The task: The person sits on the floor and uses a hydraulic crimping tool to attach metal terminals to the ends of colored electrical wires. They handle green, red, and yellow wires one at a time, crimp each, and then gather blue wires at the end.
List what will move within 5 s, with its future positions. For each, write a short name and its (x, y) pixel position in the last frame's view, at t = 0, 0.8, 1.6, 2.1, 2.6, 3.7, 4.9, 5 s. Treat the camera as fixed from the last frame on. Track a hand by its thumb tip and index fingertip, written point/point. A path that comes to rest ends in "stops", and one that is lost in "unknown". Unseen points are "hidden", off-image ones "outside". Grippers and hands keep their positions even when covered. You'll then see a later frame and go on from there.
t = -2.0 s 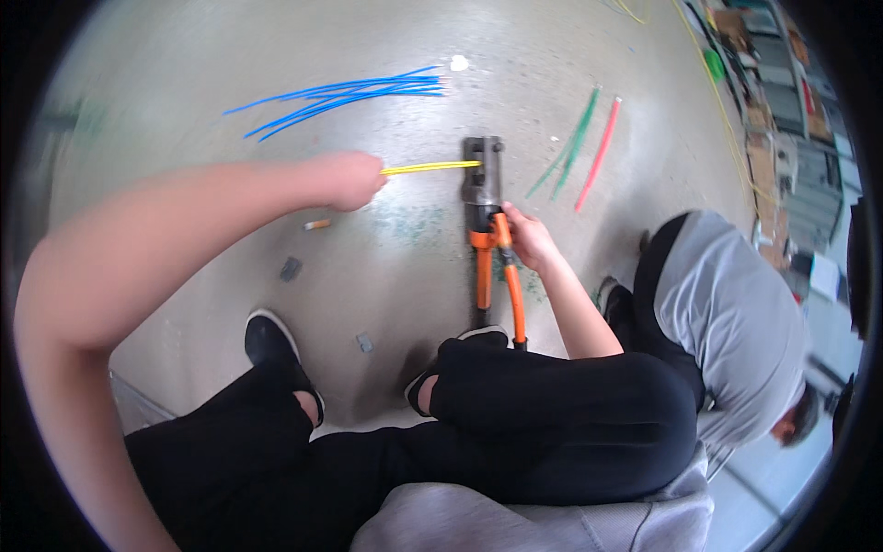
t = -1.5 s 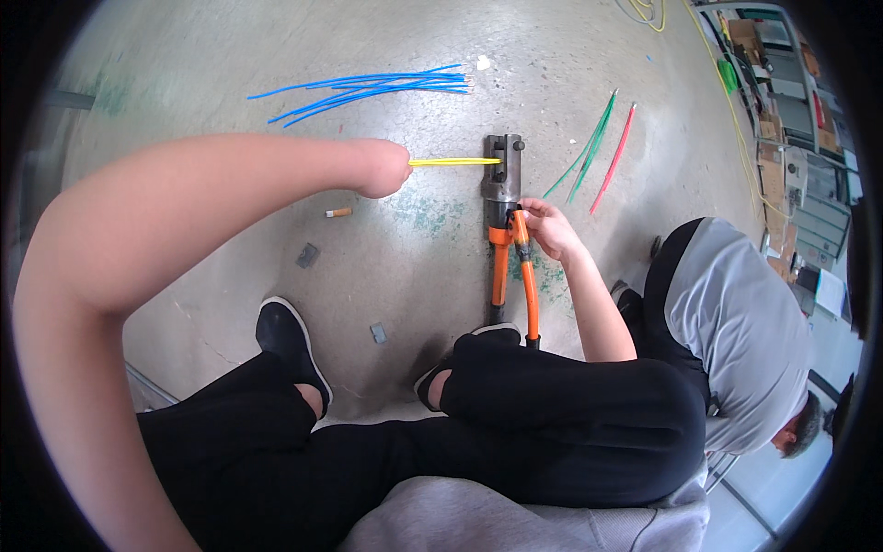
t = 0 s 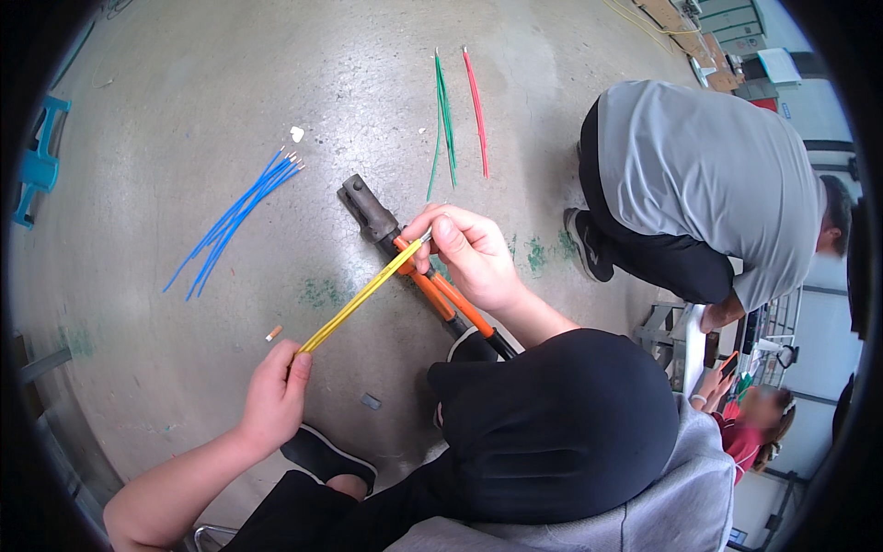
hydraulic crimping tool with orange handles: (407, 255) (407, 255) (407, 255) (407, 255) (411, 254) (425, 247) stops
bunch of yellow wires: (362, 295) (461, 206) (479, 107) stops
left hand: (306, 356)/(303, 367) (327, 348)/(338, 368) (282, 331)/(271, 329) (193, 291)/(187, 295) (256, 307)/(249, 306) (335, 407)/(356, 417) (326, 543)/outside outside
right hand: (436, 224)/(404, 233) (477, 120)/(470, 139) (460, 242)/(467, 241) (467, 279)/(473, 274) (473, 315)/(491, 313) (462, 360)/(467, 344) (514, 430)/(508, 431) (532, 445)/(527, 444)

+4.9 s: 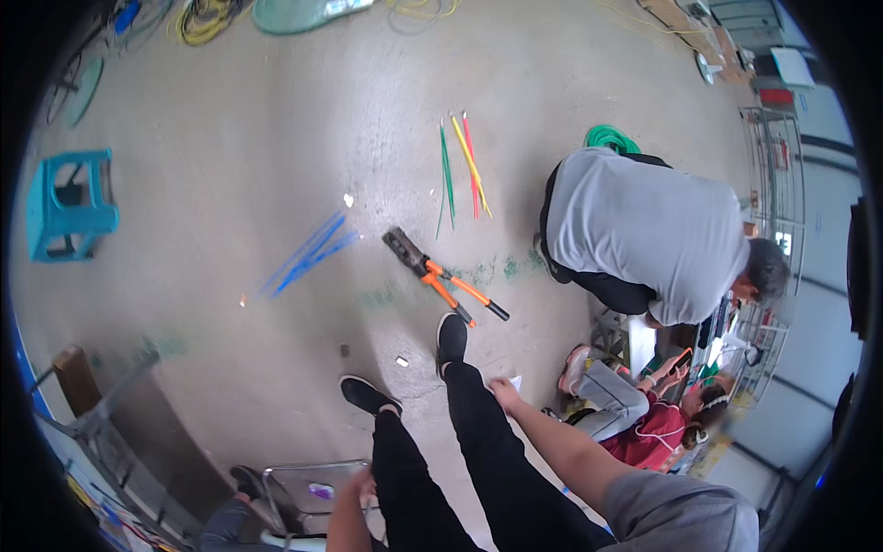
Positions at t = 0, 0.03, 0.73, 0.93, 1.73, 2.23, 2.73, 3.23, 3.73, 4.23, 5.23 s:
left hand: (372, 456)/(386, 467) (373, 469)/(387, 480) (366, 494)/(343, 478) (446, 460)/(354, 419) unknown
right hand: (482, 383)/(480, 384) (492, 393)/(491, 392) (542, 482)/(531, 486) (555, 429)/(541, 434) (670, 153)/(646, 159) (700, 74)/(691, 80) outside outside unknown

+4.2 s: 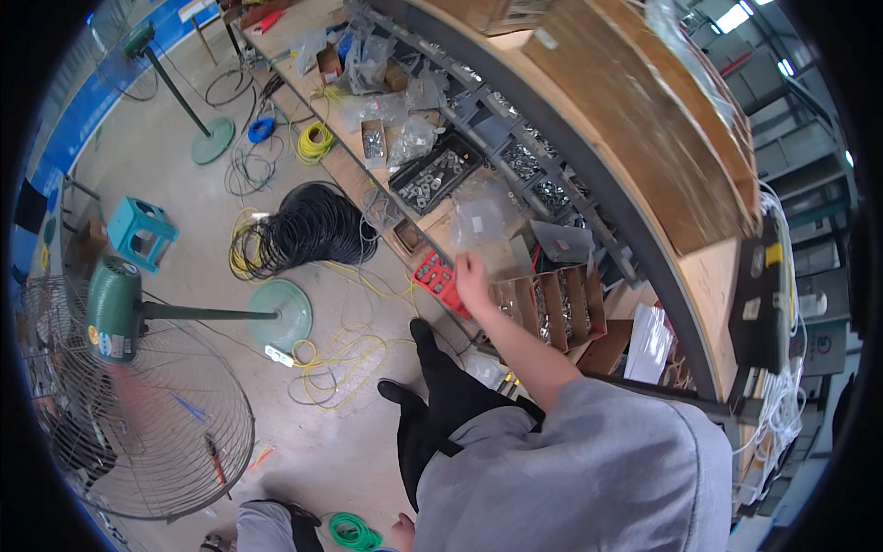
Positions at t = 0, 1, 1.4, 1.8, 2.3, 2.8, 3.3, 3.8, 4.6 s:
silver metal terminal lug: hidden hidden (488, 168) hidden hidden hidden (135, 523) hidden hidden
left hand: (400, 513)/(408, 524) (453, 488)/(462, 498) (454, 498)/(463, 505) (458, 497)/(464, 501) (439, 551)/(444, 549) outside outside (196, 551)/(197, 549) (167, 498)/(162, 496)
right hand: (459, 256)/(457, 264) (519, 162)/(523, 165) (501, 167)/(497, 163) (387, 288)/(390, 294) (440, 405)/(443, 400) (312, 457)/(314, 455) (136, 501)/(143, 509) unknown

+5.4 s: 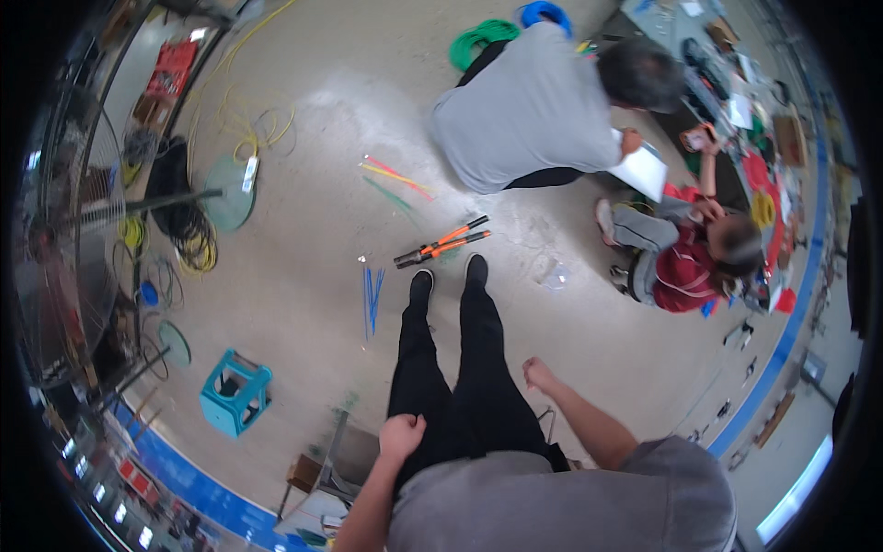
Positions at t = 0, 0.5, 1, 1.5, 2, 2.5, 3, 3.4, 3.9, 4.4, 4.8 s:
bunch of blue wires: (371, 299) (371, 299) (371, 299) (378, 300) (384, 295) (385, 294) (379, 305) (374, 320) stops
left hand: (424, 418)/(416, 431) (453, 373)/(424, 366) (437, 329)/(444, 333) (375, 300)/(362, 297) (378, 298)/(376, 298) (379, 297)/(377, 296) (374, 315)/(378, 312) (368, 327)/(371, 322) stops
right hand: (523, 367)/(522, 369) (453, 250)/(457, 250) (393, 249)/(392, 244) (402, 248)/(394, 240) (398, 249)/(396, 233) (391, 289)/(396, 290) (360, 307)/(362, 306) (352, 320)/(354, 321) stops

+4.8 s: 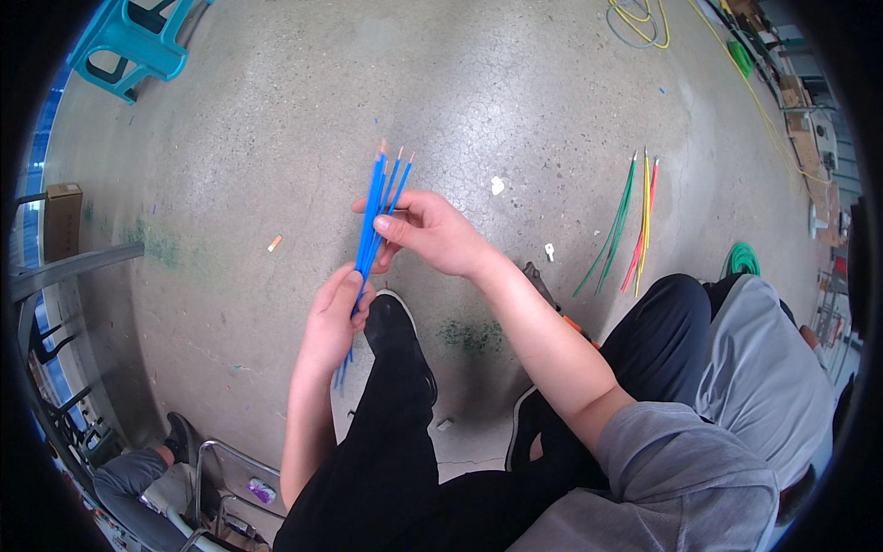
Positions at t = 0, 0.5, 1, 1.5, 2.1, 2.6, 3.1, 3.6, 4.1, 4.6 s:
bunch of blue wires: (366, 257) (365, 270) (335, 297) (397, 240) (354, 214) (367, 217) (409, 248) (411, 261) stops
left hand: (353, 272)/(379, 273) (371, 273)/(362, 286) (389, 262)/(380, 263) (399, 245)/(393, 269) (358, 210)/(372, 212) (360, 196)/(377, 197) (404, 229)/(423, 232) (410, 244)/(422, 249) (415, 247)/(425, 251) (415, 249)/(428, 254)
right hand: (376, 224)/(359, 217) (450, 156)/(438, 192) (439, 189)/(441, 215) (510, 110)/(475, 139) (324, 146)/(345, 173) (318, 162)/(345, 175) (383, 197)/(387, 208) (390, 226)/(398, 228) (396, 225)/(402, 230) (399, 229)/(406, 234)

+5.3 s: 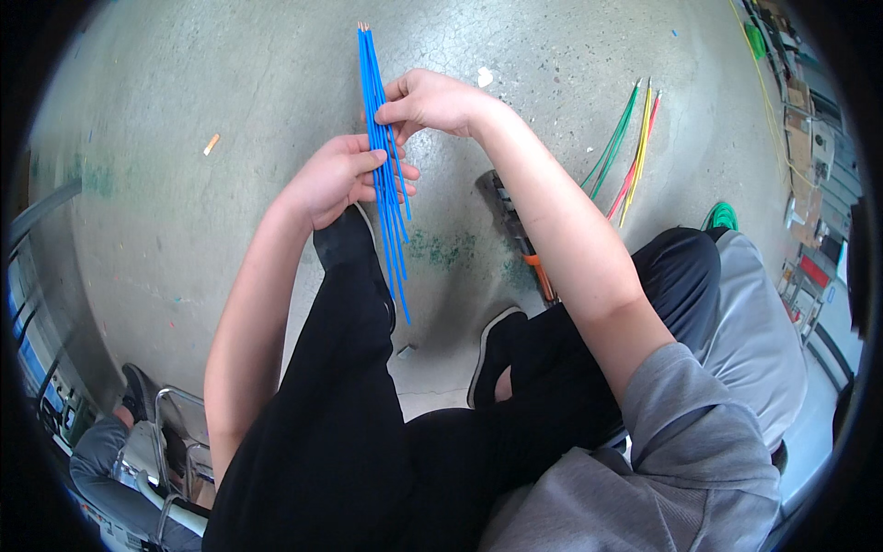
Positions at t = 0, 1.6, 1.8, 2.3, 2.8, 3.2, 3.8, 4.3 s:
bunch of blue wires: (382, 163) (373, 148) (378, 147) (382, 136) (401, 138) (406, 142) (418, 146) (417, 146)
left hand: (388, 147)/(404, 149) (365, 143)/(375, 145) (377, 132)/(383, 137) (398, 146)/(401, 158) (415, 151)/(419, 164) (421, 154)/(426, 168) (421, 143)/(439, 156) (424, 144)/(442, 152)
right hand: (375, 117)/(376, 124) (379, 110)/(375, 114) (379, 107)/(378, 112) (386, 94)/(386, 110) (420, 47)/(425, 24) (424, 47)/(426, 22) (439, 46)/(430, 40) (438, 53)/(431, 50)

